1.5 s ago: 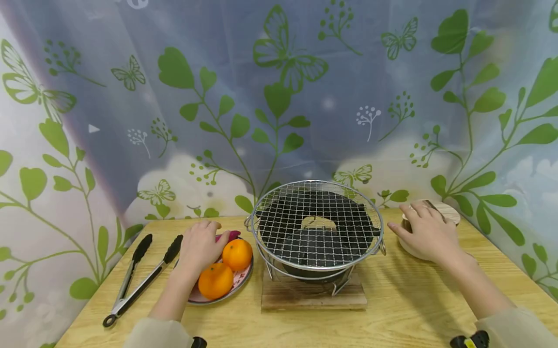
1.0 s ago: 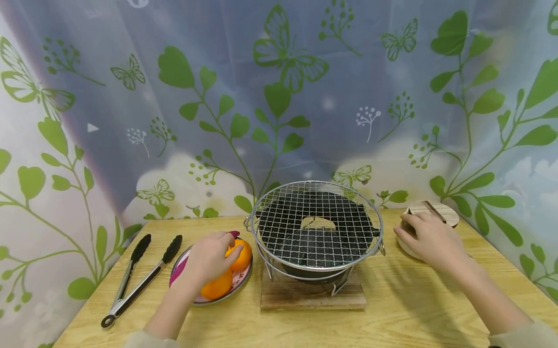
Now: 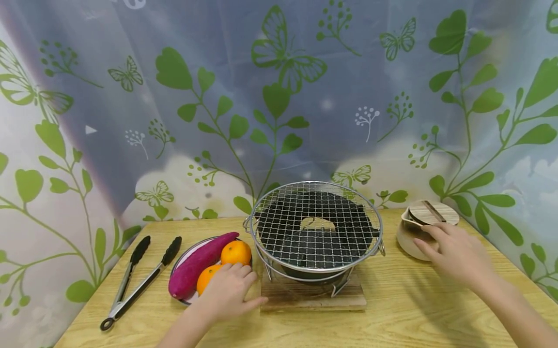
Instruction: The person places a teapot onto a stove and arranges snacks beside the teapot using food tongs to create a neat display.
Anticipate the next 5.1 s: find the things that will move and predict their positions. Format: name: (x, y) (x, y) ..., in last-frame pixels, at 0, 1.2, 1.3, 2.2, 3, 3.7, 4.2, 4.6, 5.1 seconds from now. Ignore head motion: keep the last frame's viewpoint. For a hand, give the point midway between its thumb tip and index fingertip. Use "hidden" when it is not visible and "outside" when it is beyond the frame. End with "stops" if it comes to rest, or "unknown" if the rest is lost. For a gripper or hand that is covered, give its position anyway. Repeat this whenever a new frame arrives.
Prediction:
left hand: (262, 284) (276, 304) stops
right hand: (410, 231) (430, 239) (432, 240) (437, 252) (438, 248) stops

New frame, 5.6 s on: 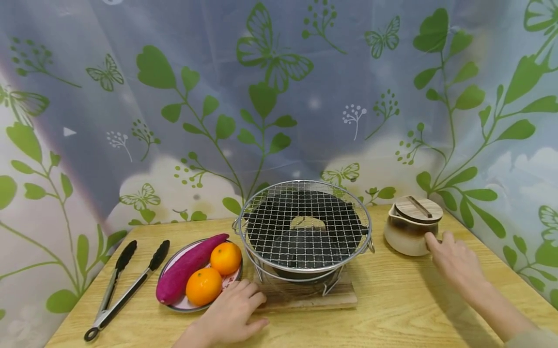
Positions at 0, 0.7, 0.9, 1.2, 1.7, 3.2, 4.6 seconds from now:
ceramic teapot with wooden lid: (412, 227) (416, 220) (414, 218) (412, 211) (411, 199) (376, 173) (346, 177)
right hand: (428, 244) (435, 236) (435, 233) (433, 228) (433, 220) (401, 197) (373, 194)

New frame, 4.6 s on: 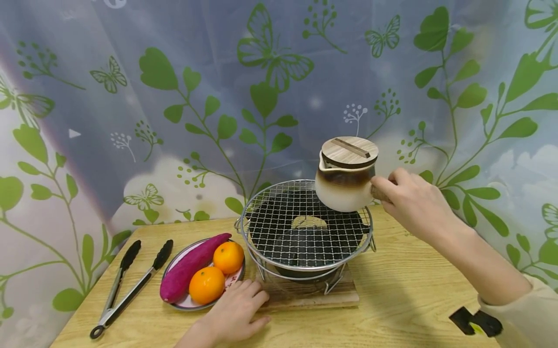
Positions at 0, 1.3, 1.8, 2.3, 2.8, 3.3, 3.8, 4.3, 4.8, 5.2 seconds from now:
ceramic teapot with wooden lid: (346, 176) (336, 183) stops
right hand: (373, 192) (362, 194) (361, 194) (362, 194) (362, 192) (360, 194) (360, 194) (362, 194) (360, 193) (364, 189)

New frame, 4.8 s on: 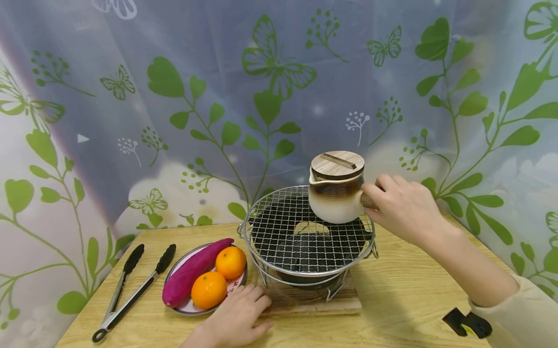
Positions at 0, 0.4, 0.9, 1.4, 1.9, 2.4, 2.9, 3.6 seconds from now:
left hand: (271, 308) (271, 307) (270, 307) (270, 308) (269, 307) (257, 295) (234, 271) (195, 257)
right hand: (362, 198) (366, 195) (367, 209) (368, 247) (355, 295) (343, 310) (340, 317) (340, 318)

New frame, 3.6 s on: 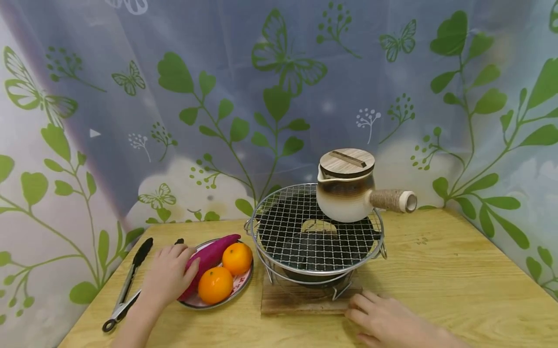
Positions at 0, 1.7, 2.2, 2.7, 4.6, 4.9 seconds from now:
metal tongs with black tips: (135, 283) (135, 283) (155, 263) (153, 264) hidden (143, 264)
left hand: (202, 252) (158, 265) (159, 269) (157, 271) unknown

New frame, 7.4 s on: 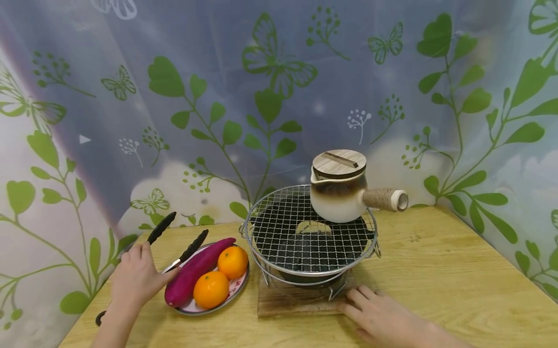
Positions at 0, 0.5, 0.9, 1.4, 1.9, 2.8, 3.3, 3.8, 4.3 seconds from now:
metal tongs with black tips: (160, 258) (172, 260) (180, 264) (187, 272) (196, 276) (202, 280) stops
left hand: (170, 254) (180, 256) (189, 259) (196, 268) (204, 273) (208, 279) stops

